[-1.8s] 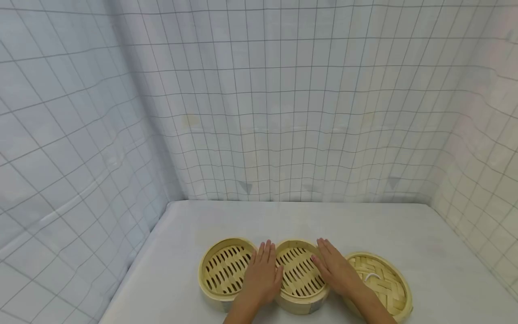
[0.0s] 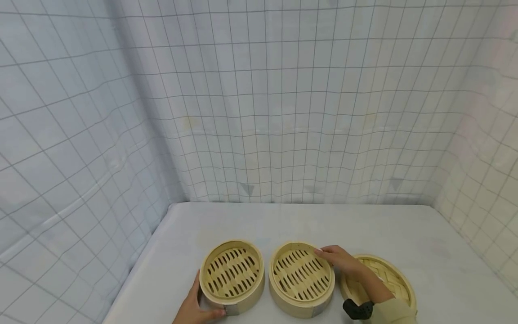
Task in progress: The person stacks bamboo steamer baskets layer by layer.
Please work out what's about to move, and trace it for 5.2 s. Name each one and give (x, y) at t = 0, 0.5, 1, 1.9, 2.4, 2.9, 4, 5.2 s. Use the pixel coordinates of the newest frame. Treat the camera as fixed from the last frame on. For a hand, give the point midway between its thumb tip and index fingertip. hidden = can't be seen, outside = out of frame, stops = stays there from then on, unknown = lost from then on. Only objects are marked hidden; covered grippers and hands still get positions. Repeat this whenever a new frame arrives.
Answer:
round slatted bamboo steamer basket: (302, 275) (301, 276) (301, 273) (277, 247) (247, 255) (238, 257) (229, 260) (229, 260)
right hand: (306, 255) (307, 257) (307, 252) (289, 235) (264, 241) (254, 243) (246, 245) (248, 245)

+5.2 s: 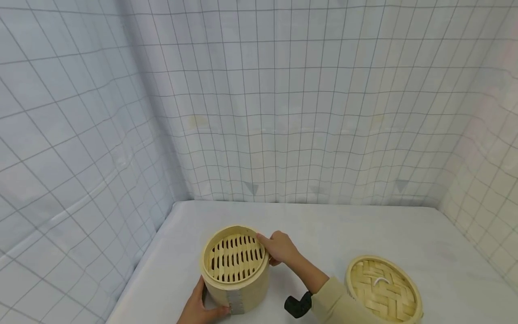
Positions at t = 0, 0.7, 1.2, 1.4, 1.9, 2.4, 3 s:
right hand: (254, 244) (254, 247) (282, 244) (309, 248) (351, 261) (364, 272) (370, 282)

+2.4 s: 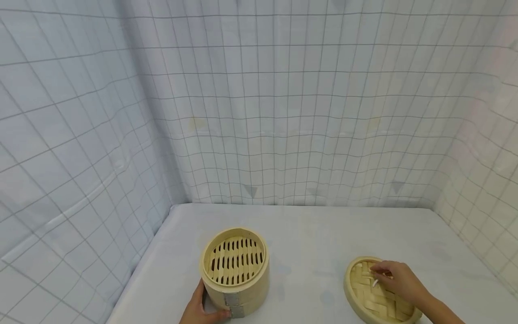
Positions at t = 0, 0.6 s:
right hand: (362, 272) (368, 282)

